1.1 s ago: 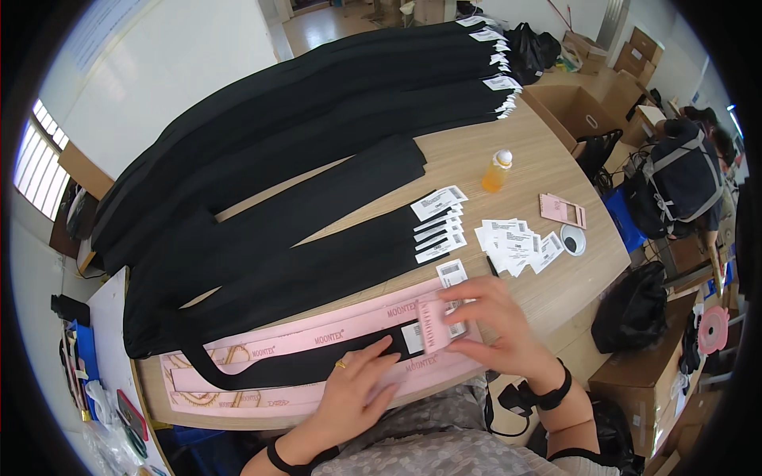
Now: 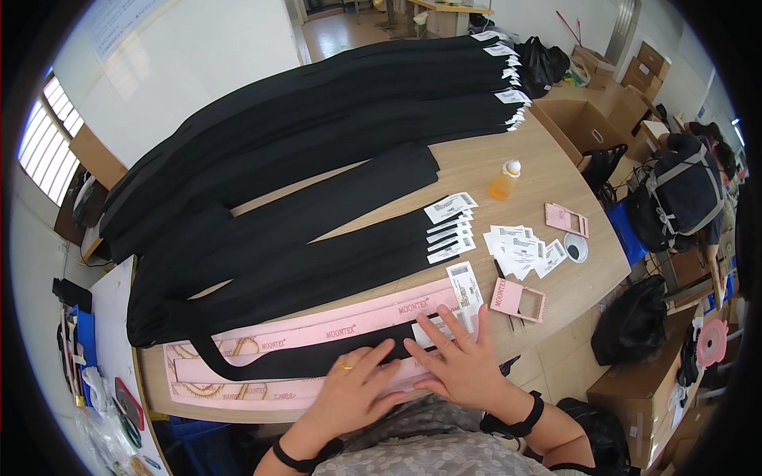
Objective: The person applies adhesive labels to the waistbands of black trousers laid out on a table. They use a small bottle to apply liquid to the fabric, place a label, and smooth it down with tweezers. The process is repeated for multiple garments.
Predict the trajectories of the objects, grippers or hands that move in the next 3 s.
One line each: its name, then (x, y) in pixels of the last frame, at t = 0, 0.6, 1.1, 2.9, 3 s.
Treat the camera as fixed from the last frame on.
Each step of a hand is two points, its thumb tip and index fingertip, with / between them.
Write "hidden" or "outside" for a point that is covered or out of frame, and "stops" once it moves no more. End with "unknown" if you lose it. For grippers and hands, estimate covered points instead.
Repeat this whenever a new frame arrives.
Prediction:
black fabric strip with white label: (319, 358) (302, 344) (309, 214) (342, 252) (342, 252)
plain black fabric strip: (333, 202) (333, 202) hidden (349, 192) (346, 192)
left hand: (400, 395)/(395, 358) (227, 361)/(233, 345) (235, 257)/(242, 237) (285, 252)/(269, 203) (279, 245)/(268, 205)
right hand: (417, 383)/(417, 343) (402, 357)/(386, 337) (421, 200)/(399, 193) (439, 161)/(440, 156) (447, 163)/(448, 157)

